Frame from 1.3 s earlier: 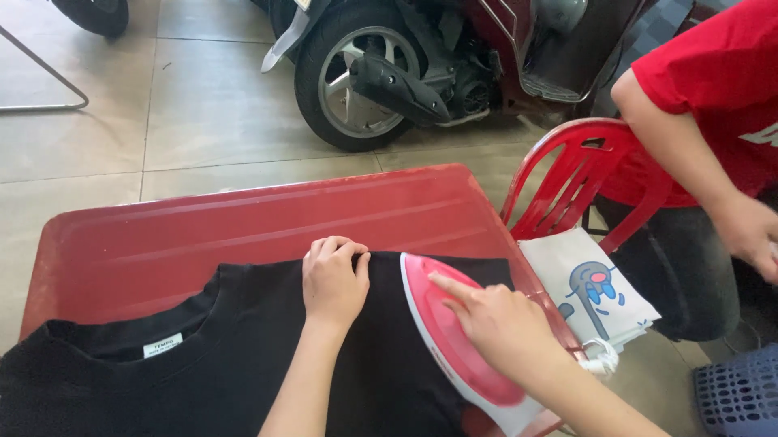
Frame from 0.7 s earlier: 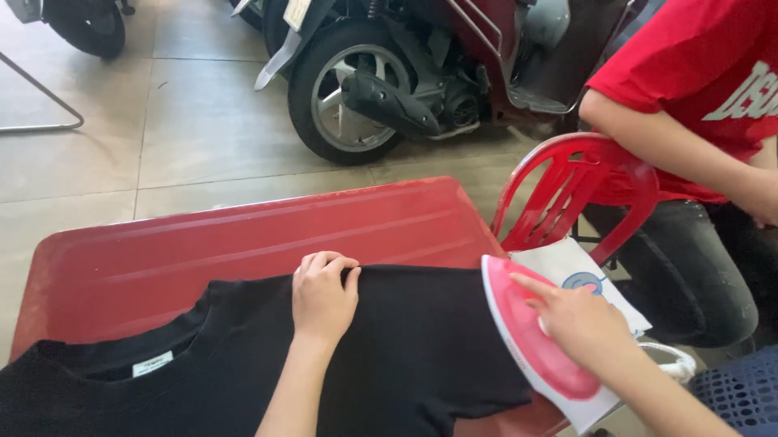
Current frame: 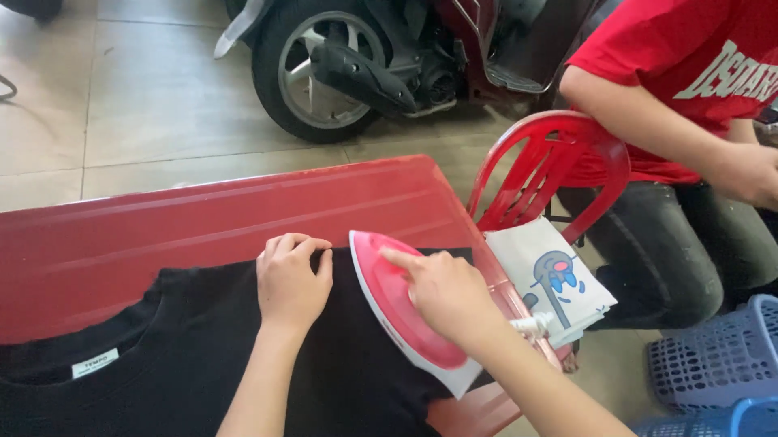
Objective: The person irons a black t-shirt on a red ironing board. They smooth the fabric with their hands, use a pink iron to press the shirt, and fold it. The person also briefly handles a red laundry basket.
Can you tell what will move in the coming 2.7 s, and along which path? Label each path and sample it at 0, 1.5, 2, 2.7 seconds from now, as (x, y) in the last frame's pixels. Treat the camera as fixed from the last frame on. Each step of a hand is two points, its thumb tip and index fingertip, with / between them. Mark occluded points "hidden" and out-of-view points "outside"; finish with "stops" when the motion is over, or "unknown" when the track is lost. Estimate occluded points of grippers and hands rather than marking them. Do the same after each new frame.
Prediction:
pink and white iron: (416, 310) (492, 305) (422, 330) (395, 306)
right hand: (412, 279)/(386, 262) (494, 285)/(475, 258) (428, 302)/(395, 272) (400, 276)/(363, 251)

